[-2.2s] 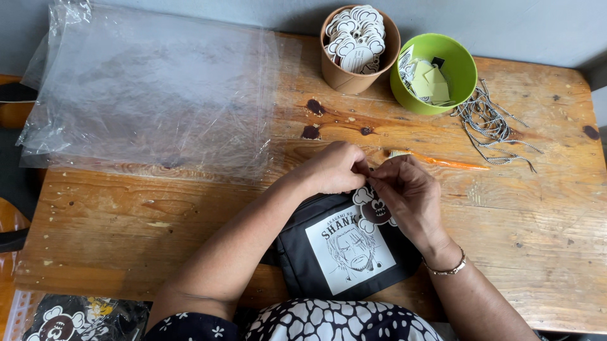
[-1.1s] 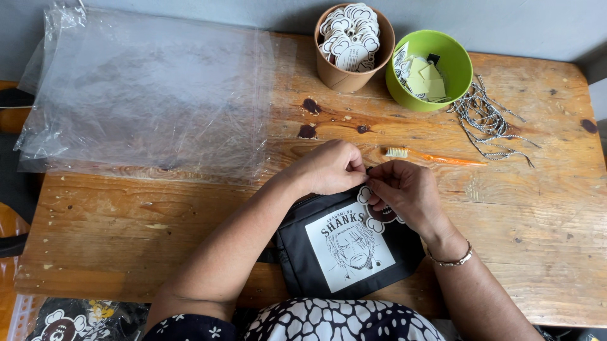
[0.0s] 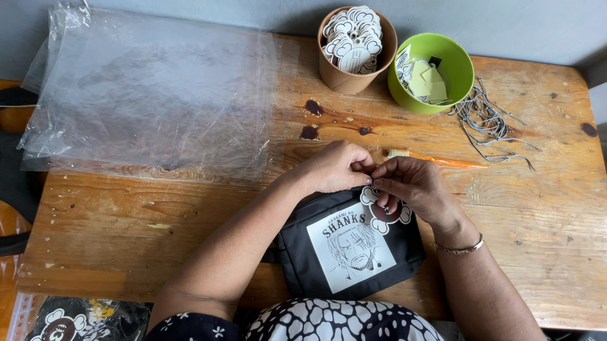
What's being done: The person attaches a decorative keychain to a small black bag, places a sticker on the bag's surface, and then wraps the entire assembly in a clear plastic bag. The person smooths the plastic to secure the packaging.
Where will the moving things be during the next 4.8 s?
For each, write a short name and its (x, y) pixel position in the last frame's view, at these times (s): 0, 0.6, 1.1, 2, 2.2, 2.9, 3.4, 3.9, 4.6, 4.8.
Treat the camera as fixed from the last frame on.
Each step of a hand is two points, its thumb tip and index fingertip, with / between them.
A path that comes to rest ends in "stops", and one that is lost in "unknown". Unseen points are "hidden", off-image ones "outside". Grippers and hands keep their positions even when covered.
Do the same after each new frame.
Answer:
left hand: (367, 180)/(372, 174) (376, 186)/(371, 183) (373, 186)/(378, 173) (374, 174)/(378, 175) (374, 173)/(381, 169) (374, 172)/(376, 172) (375, 171)/(377, 171) (368, 166)/(368, 168) (371, 183)/(370, 187) (368, 188)/(367, 188)
right hand: (374, 186)/(375, 180) (378, 181)/(380, 175) (377, 182)/(378, 174) (381, 173)/(375, 179) (380, 173)/(374, 179) (380, 171)/(375, 177) (381, 172)/(376, 176) (377, 183)/(374, 183) (390, 186)/(390, 167) (383, 209)/(376, 181)

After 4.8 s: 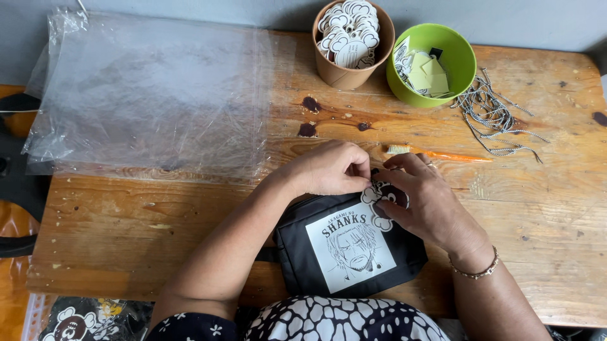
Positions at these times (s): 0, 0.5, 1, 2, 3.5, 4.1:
black pouch with white printed patch: (351, 241) (350, 240) (352, 240) (354, 239) (377, 196) (338, 201)
skull and crossbones keychain tag: (386, 202) (381, 206) (395, 213) (406, 219) (437, 237) (364, 278)
left hand: (366, 185)/(365, 185) (352, 212)/(350, 185) (364, 207)/(354, 190) (360, 192)/(357, 190) (339, 148)/(323, 135) (338, 152)/(321, 130)
right hand: (382, 206)/(375, 178) (396, 197)/(393, 178) (382, 211)/(371, 186) (385, 205)/(373, 186) (434, 188)/(431, 188) (391, 181)/(394, 180)

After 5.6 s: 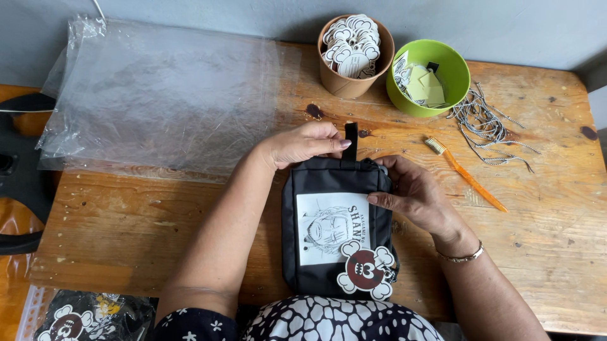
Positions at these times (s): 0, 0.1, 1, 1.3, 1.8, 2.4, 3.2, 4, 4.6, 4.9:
left hand: (349, 144)/(345, 146) (349, 148)/(344, 149) (349, 153)/(333, 135) (354, 148)/(346, 163) (344, 159)/(340, 162) (341, 158)/(340, 155) (354, 164)/(360, 158) (353, 164)/(360, 138) (353, 155)/(353, 153) (363, 164)/(355, 162)
right hand: (367, 199)/(367, 163) (366, 201)/(367, 164) (361, 206)/(366, 167) (361, 205)/(366, 167) (361, 201)/(366, 167) (354, 205)/(361, 170) (385, 161)/(371, 143) (393, 153)/(382, 135) (371, 203)/(362, 212) (390, 201)/(378, 213)

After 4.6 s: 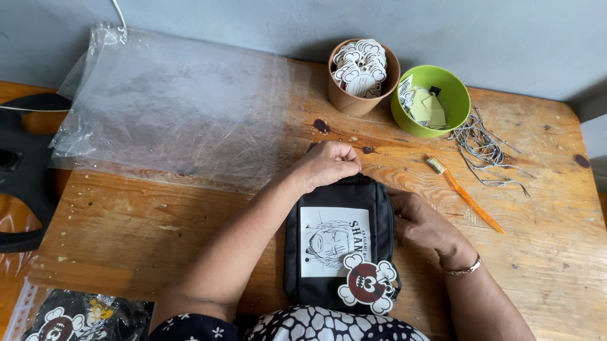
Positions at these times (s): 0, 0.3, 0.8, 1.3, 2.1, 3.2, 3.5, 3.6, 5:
black pouch with white printed patch: (340, 243) (336, 244) (337, 238) (340, 236) (355, 216) (367, 222) stops
left hand: (360, 170)/(360, 169) (371, 180)/(362, 177) (357, 188)/(354, 176) (362, 184)/(360, 168) (385, 185)/(386, 155) (379, 175)/(383, 144) (362, 176)/(355, 156) (353, 182)/(338, 168) (353, 189)/(338, 165)
right hand: (375, 218)/(366, 226) (394, 217)/(381, 228) (373, 232)/(373, 226) (365, 216)/(374, 215) (379, 198)/(395, 171) (394, 194)/(403, 174) (397, 188)/(411, 168) (396, 187)/(407, 161) (396, 184)/(402, 164)

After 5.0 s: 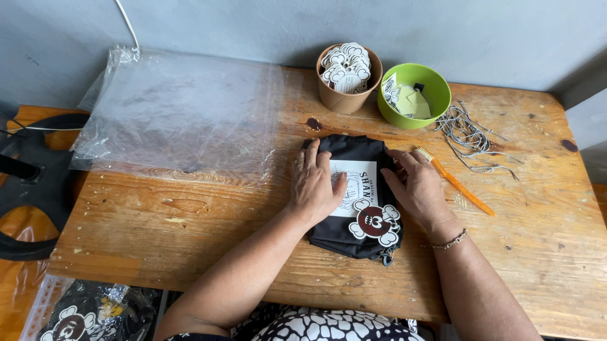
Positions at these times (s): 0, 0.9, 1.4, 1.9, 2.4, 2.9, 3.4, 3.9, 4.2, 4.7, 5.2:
left hand: (343, 178)/(328, 157) (344, 178)/(331, 156) (356, 177)/(343, 152) (351, 191)/(342, 167) (380, 172)/(378, 154) (412, 99)/(416, 89) (409, 94)/(411, 91) (410, 89)/(414, 83) (409, 84)/(414, 78) (409, 95)/(410, 81) (409, 77)/(411, 81)
right hand: (384, 172)/(388, 152) (383, 172)/(388, 151) (383, 173)/(388, 151) (383, 185)/(387, 162) (429, 101)/(424, 98) (416, 104)/(416, 96) (414, 94)/(413, 89) (416, 95)/(416, 91) (413, 94)/(416, 86) (424, 78)/(424, 77) (421, 84)/(420, 78)

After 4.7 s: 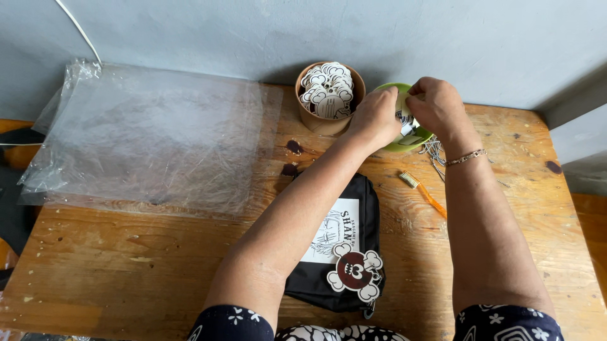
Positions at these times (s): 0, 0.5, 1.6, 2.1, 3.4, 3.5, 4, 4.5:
black and white lettered sticker: hidden (402, 101) (380, 185) (342, 231) (328, 203) (326, 203) (325, 216) (319, 214)
left hand: (394, 117)/(395, 102) (393, 100)/(395, 103) (360, 175)/(358, 164) (329, 204)/(338, 204) (298, 195)/(286, 178) (298, 196)/(286, 179) (304, 206)/(293, 185) (302, 203)/(296, 186)
right hand: (409, 99)/(409, 97) (405, 107)/(405, 100) (418, 200)/(408, 190) (369, 230)/(363, 226) (348, 204)/(348, 190) (345, 203)/(345, 189) (344, 218)/(340, 205) (337, 216)/(334, 206)

